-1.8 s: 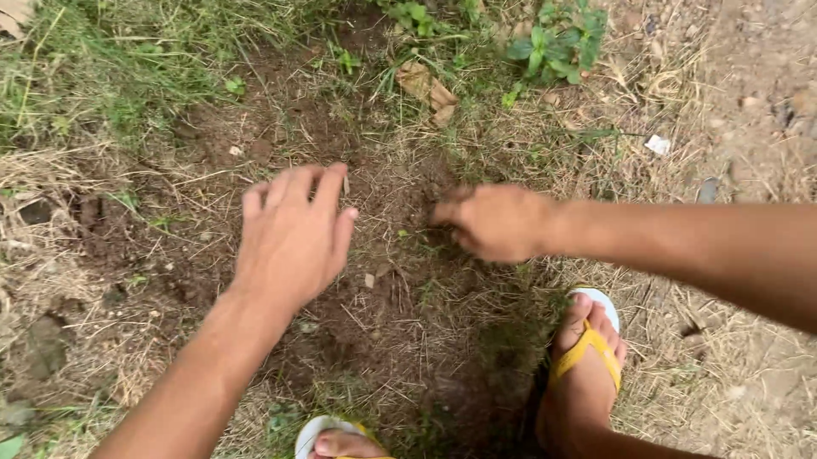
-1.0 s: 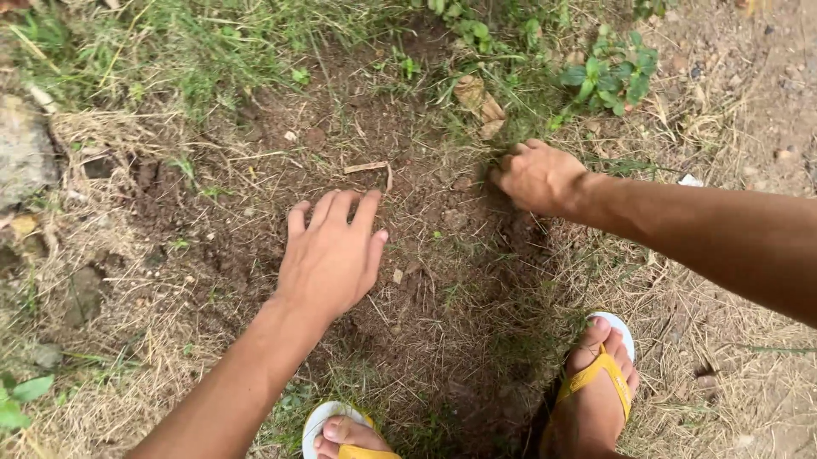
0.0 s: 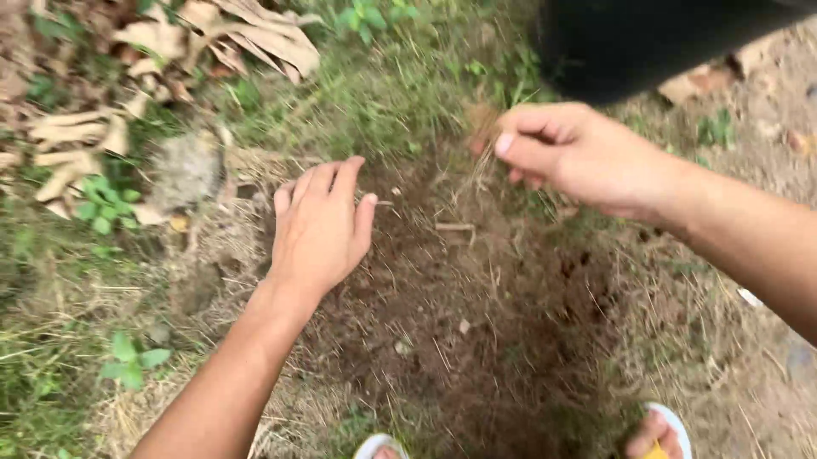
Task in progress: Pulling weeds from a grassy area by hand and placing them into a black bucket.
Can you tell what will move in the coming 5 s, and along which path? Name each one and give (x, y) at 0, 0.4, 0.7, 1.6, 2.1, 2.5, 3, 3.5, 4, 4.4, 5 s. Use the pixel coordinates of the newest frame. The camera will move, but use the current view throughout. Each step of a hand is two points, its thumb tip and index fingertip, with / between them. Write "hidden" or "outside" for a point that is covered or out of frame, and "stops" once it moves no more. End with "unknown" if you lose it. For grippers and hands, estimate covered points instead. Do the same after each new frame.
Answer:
grass tuft with long stems and roots: (486, 138) (491, 75) outside (708, 12) (708, 12) hidden hidden hidden hidden hidden hidden
small grass tuft with roots: hidden hidden hidden hidden hidden hidden (542, 199) (522, 186) (526, 198) (517, 200) (509, 218)
left hand: (371, 200)/(358, 158) (361, 205)/(344, 164) (371, 205)/(356, 161) (475, 231)/(472, 187) (449, 252)/(446, 212) (437, 250)/(435, 214) (435, 246)/(433, 211) (426, 250)/(423, 218) (403, 260)/(408, 227) (396, 233)/(391, 198) (391, 248)/(383, 213)
right hand: (496, 154)/(500, 176) (506, 93)/(495, 104) outside/(585, 1) outside/(803, 60) (571, 272)/(526, 253) (632, 186)/(615, 168) (552, 238)/(515, 224) (513, 197)/(538, 196) (535, 211)/(553, 222) (517, 218)/(519, 233) (526, 224)/(541, 233)

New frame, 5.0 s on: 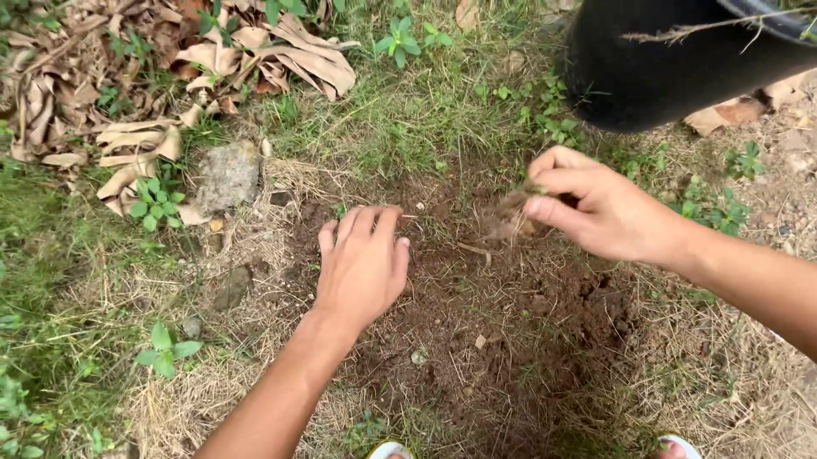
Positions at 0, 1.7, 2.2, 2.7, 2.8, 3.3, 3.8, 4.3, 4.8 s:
weed clump with thick brown roots: hidden hidden (576, 217) (577, 195) (577, 198) (536, 251) (319, 319) (247, 287) (272, 302)
left hand: (400, 243)/(393, 211) (429, 244)/(426, 209) (404, 268)/(401, 237) (397, 275)/(396, 244) (396, 275)/(395, 244) (373, 278)/(366, 247) (241, 350)/(219, 317) (181, 418)/(151, 387) (188, 405)/(163, 368)

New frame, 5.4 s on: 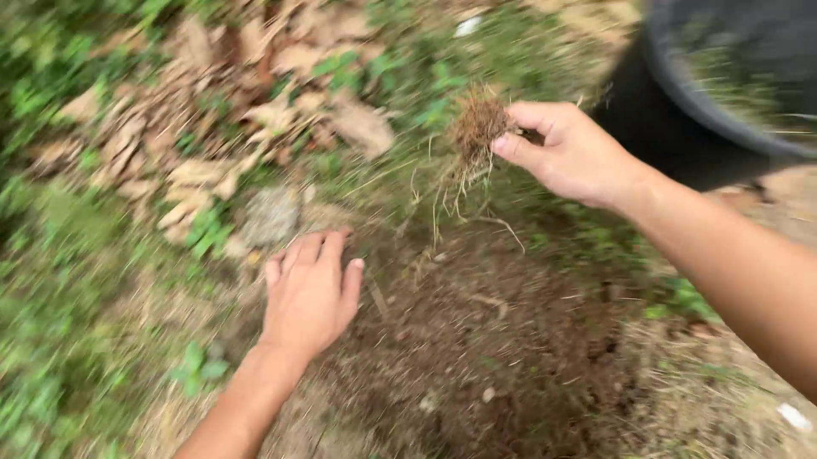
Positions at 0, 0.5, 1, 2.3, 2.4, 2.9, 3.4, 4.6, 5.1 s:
weed clump with thick brown roots: (477, 128) (752, 57) hidden hidden hidden hidden hidden hidden hidden
dry grass clump: hidden hidden hidden hidden hidden (381, 412) (381, 412) (374, 432) (369, 421)
left hand: (356, 264)/(344, 231) (472, 224)/(464, 186) (415, 245)/(402, 214) outside/(241, 449) outside/(246, 450) outside outside outside outside
right hand: (493, 147)/(475, 135) (776, 59)/(804, 26) (598, 68)/(602, 67) (315, 458)/(328, 442) outside/(342, 448) outside (404, 455)/(395, 441) outside outside/(378, 446)

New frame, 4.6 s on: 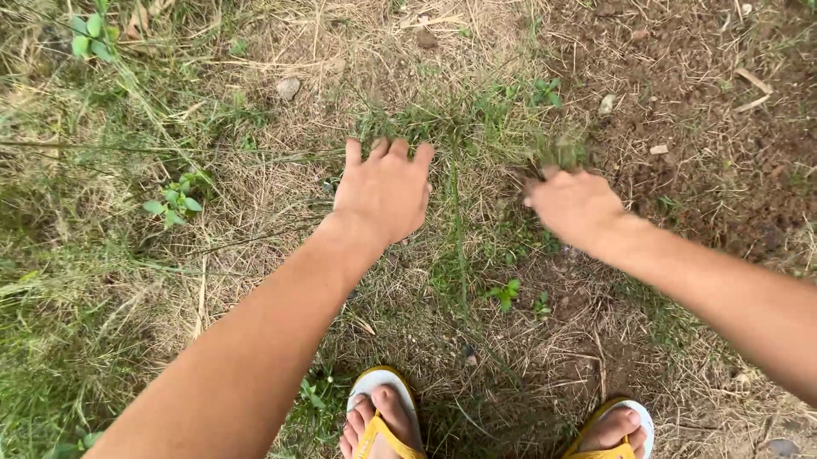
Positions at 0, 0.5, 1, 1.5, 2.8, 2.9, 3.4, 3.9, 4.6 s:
dry grass clump: (555, 156) (547, 146) (549, 152) (548, 200) (612, 162) (687, 145) outside outside hidden
left hand: (419, 187)/(416, 156) (424, 192)/(424, 157) (417, 193)/(411, 162) (426, 178)/(414, 154) (460, 171)/(449, 130) (487, 158)/(477, 112) outside outside (766, 260)/(792, 197)
right hand: (542, 200)/(536, 191) (518, 192)/(531, 169) (513, 187)/(542, 211) (550, 236)/(564, 253) (622, 174)/(586, 174) (689, 168)/(643, 163) outside outside outside

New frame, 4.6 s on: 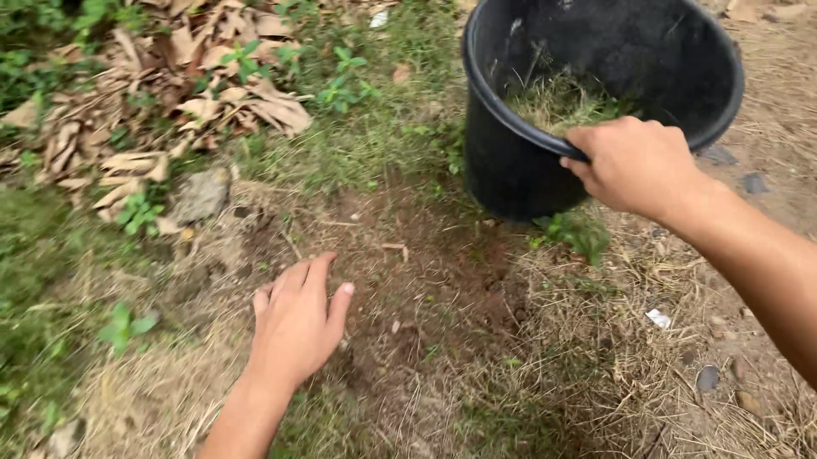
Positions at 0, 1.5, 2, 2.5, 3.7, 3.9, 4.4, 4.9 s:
thin grass tuft: hidden (237, 378) (237, 378) (264, 374) (259, 385) (246, 409) (218, 382) (333, 215)
left hand: (346, 286)/(328, 252) outside outside outside outside outside outside (245, 421)/(221, 377)
right hand: (566, 165)/(575, 159) (277, 386)/(243, 409) (277, 391)/(239, 392) (281, 378)/(287, 369) (268, 386)/(286, 382) (249, 408)/(272, 406) (233, 386)/(249, 394) (341, 225)/(350, 232)

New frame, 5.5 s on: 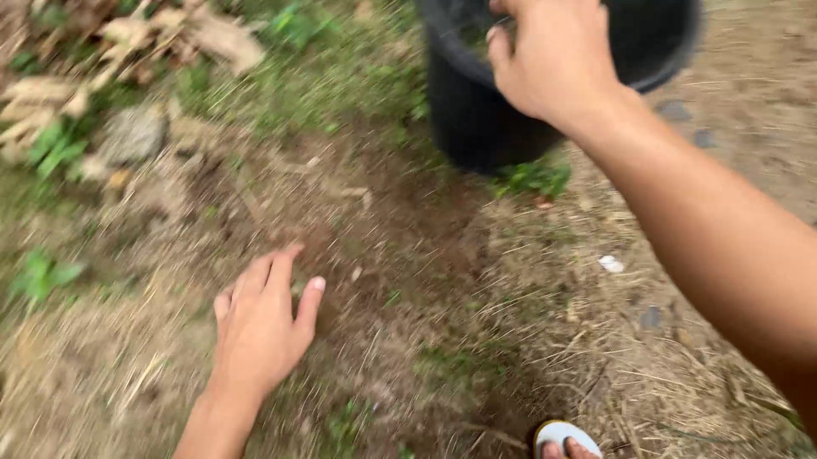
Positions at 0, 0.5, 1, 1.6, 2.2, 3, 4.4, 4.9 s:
small wispy grass tuft: hidden hidden (239, 292) (239, 293) (240, 290) (246, 309) (247, 346) (222, 330)
left hand: (316, 285)/(294, 248) (245, 423)/(223, 401) (223, 429)/(207, 408) (220, 429)/(201, 409) (216, 430)/(202, 414) (215, 420)/(200, 407) (214, 421)/(196, 402) (173, 430)/(148, 407)
right hand: (493, 41)/(498, 13) (298, 337)/(302, 338) (276, 305)/(236, 328) (253, 331)/(263, 303) (272, 326)/(261, 319) (260, 317)/(261, 310) (256, 336)/(265, 349) (218, 319)/(217, 320)

